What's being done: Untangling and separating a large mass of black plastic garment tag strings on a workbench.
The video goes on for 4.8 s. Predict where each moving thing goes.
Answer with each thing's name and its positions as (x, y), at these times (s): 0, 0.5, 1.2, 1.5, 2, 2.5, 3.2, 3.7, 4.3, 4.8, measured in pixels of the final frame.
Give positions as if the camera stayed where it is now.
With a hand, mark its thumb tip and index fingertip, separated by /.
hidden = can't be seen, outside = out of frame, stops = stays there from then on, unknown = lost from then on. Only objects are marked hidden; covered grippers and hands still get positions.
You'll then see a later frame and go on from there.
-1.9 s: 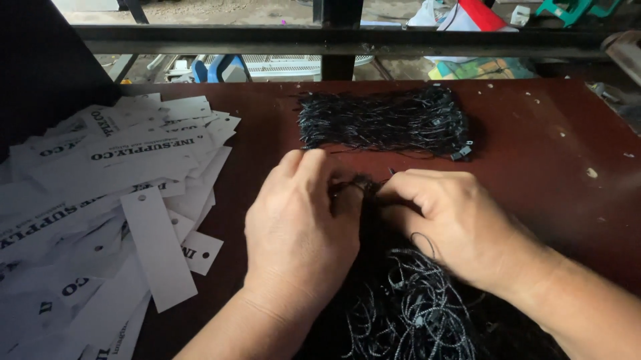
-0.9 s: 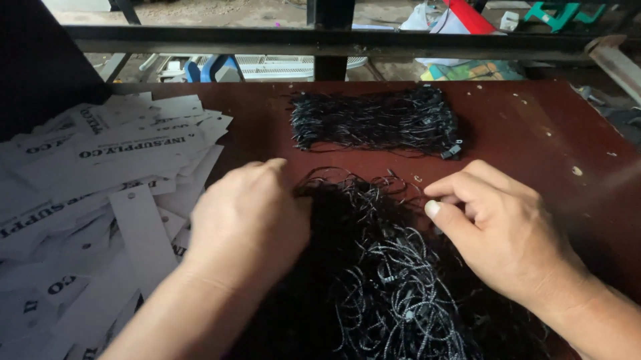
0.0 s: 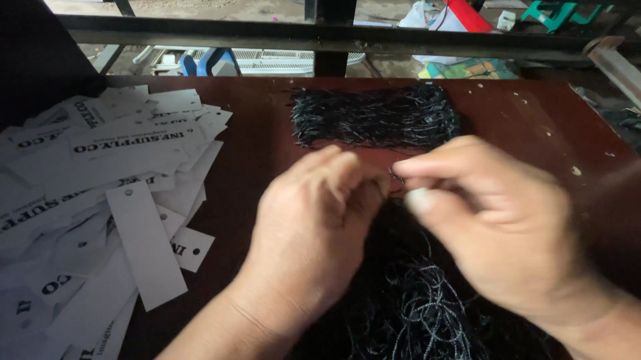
black garment tag string: (393, 180) (381, 178) (389, 170) (404, 180) (444, 166) (413, 174) (438, 173) (400, 191) (436, 166) (439, 138)
left hand: (381, 180)/(364, 198) (372, 168)/(347, 206) (357, 172)/(347, 193) (340, 169)/(331, 87) (428, 198)/(383, 227) (396, 187)/(365, 127) (354, 218)/(333, 233) (366, 202)/(358, 207) (433, 181)/(442, 185) (392, 157)/(377, 179)
right hand: (412, 192)/(403, 170) (398, 175)/(402, 183) (433, 163)/(421, 161) (441, 176)/(424, 168) (481, 130)/(478, 139) (467, 147)/(464, 148) (531, 127)/(529, 130) (437, 189)/(429, 195) (450, 153)/(447, 151) (494, 119)/(494, 119)

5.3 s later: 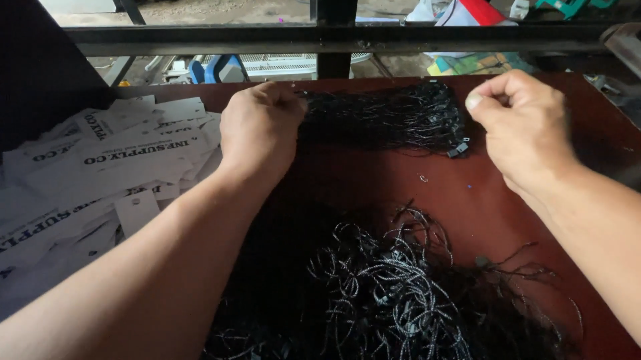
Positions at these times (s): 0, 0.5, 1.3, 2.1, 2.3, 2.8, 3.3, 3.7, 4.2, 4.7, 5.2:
tangled mass of black tag strings: (376, 290) (376, 290) (388, 290) (391, 300) (391, 301) (401, 313) stops
black garment tag string: hidden hidden hidden hidden hidden (394, 187) (390, 181) (408, 178) (393, 172) (464, 153) (398, 140)
left hand: (299, 105)/(304, 112) (293, 112)/(300, 116) (330, 205)/(317, 207) (319, 204)/(311, 207) (340, 216)/(342, 197) (375, 179)/(378, 189) (365, 175)/(358, 196) (421, 194)/(421, 181) (323, 198)/(325, 215) (436, 188)/(425, 219) (296, 137)/(301, 147)
right hand: (477, 104)/(472, 101) (467, 105)/(461, 105) (422, 219)/(420, 215) (430, 215)/(419, 204) (429, 213)/(418, 202) (412, 183)/(407, 153) (411, 175)/(412, 182) (418, 170)/(404, 154) (470, 141)/(469, 126) (498, 112)/(496, 105) (497, 126)/(499, 126)

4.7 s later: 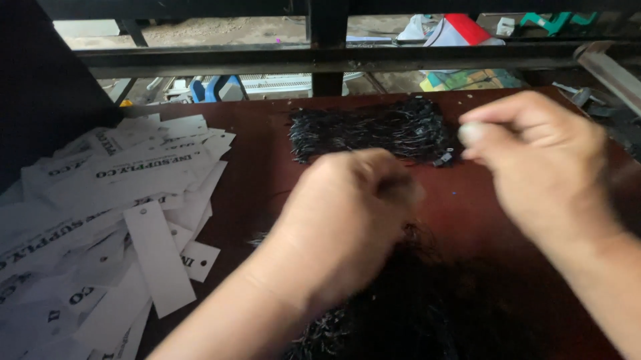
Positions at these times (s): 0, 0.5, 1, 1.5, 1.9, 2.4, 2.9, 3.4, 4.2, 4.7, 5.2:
tangled mass of black tag strings: (386, 305) (386, 305) (386, 305) (386, 305) (386, 305) (377, 293) (380, 294) (383, 287) (378, 296) stops
black garment tag string: (439, 160) (383, 151) (373, 119) hidden hidden hidden hidden hidden hidden hidden hidden
black garment tag string: hidden hidden hidden hidden hidden hidden hidden hidden (411, 196) (420, 227) (433, 196)
left hand: (412, 191)/(403, 219) (289, 150)/(294, 159) (295, 125)/(297, 125) (277, 97)/(268, 107) (324, 198)/(296, 209) (286, 224)/(295, 222) (294, 204)/(306, 201) (325, 216)/(315, 231) (419, 214)/(421, 179) (349, 239)/(348, 253) (387, 214)/(381, 236)
right hand: (470, 124)/(468, 117) (473, 136)/(475, 136) (453, 121)/(449, 123) (465, 117)/(459, 110) (482, 132)/(479, 126) (477, 134)/(471, 129) (487, 133)/(480, 126) (392, 225)/(383, 219) (419, 185)/(409, 180) (464, 188)/(450, 188) (481, 176)/(467, 171)

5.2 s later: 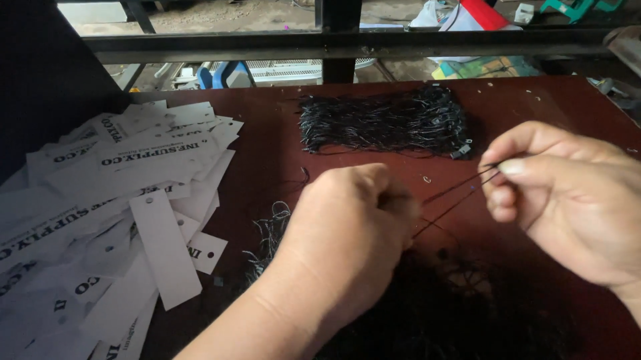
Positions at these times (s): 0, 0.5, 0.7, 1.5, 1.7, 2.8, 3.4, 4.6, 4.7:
black garment tag string: (453, 190) (452, 195) (449, 185) (434, 177) (442, 164) (420, 185) (426, 193) (434, 197) (455, 180)
left hand: (403, 209)/(396, 232) (442, 207)/(440, 226) (408, 180)/(401, 204) (409, 169)/(407, 195) (413, 158)/(401, 200) (422, 189)/(403, 209) (412, 184)/(382, 210) (418, 182)/(387, 214) (399, 184)/(379, 205)
right hand: (505, 170)/(490, 163) (452, 182)/(444, 156) (491, 157)/(489, 143) (462, 172)/(453, 164) (486, 157)/(472, 148) (448, 186)/(438, 165) (437, 201)/(432, 190) (450, 194)/(448, 191) (498, 150)/(490, 165)

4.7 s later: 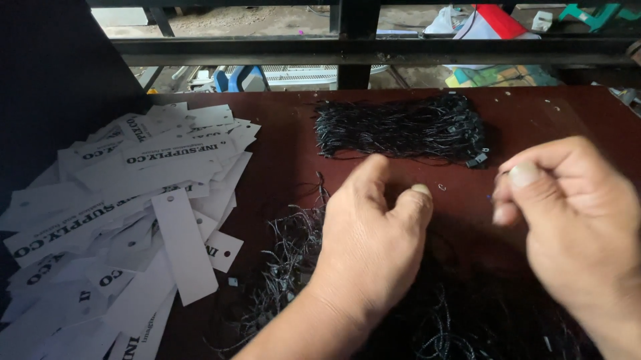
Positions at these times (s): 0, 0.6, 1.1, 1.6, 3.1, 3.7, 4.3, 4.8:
tangled mass of black tag strings: (413, 305) (413, 305) (413, 305) (413, 305) (413, 305) (413, 305) (436, 290) (436, 295)
black garment tag string: (471, 188) (498, 145) (408, 164) (405, 163) (404, 161) hidden hidden hidden
left hand: (415, 190)/(395, 211) (464, 136)/(459, 164) (322, 163)/(309, 170) (326, 161)/(317, 165) (343, 162)/(334, 176) (352, 156)/(336, 171) (404, 254)/(372, 222) (379, 198)/(369, 185)
right hand: (516, 160)/(507, 174) (565, 130)/(541, 135) (509, 162)/(502, 168) (488, 160)/(490, 169) (456, 189)/(443, 171) (431, 240)/(422, 210) (428, 220)/(412, 210) (459, 215)/(441, 203)

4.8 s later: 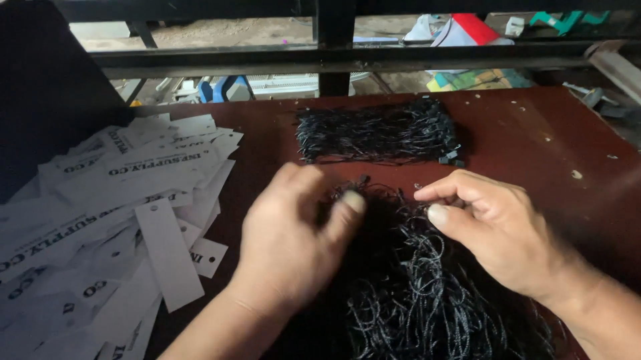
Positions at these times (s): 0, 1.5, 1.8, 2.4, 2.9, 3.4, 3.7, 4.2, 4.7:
black garment tag string: hidden (369, 185) (368, 187) (404, 177) (439, 156) (388, 175) (412, 188) (415, 171) (416, 180)
left hand: (357, 198)/(347, 186) (330, 207)/(345, 206) (331, 206)/(344, 204) (359, 200)/(347, 212) (427, 172)/(420, 189) (330, 168)/(331, 184) (295, 166)/(295, 174) (420, 196)/(397, 207) (385, 206)/(366, 234)
right hand: (434, 212)/(418, 202) (376, 189)/(376, 189) (379, 194)/(385, 193) (449, 154)/(438, 150) (454, 140)/(453, 137) (447, 186)/(456, 181) (454, 182)/(449, 178) (419, 180)/(417, 174) (474, 165)/(472, 159)

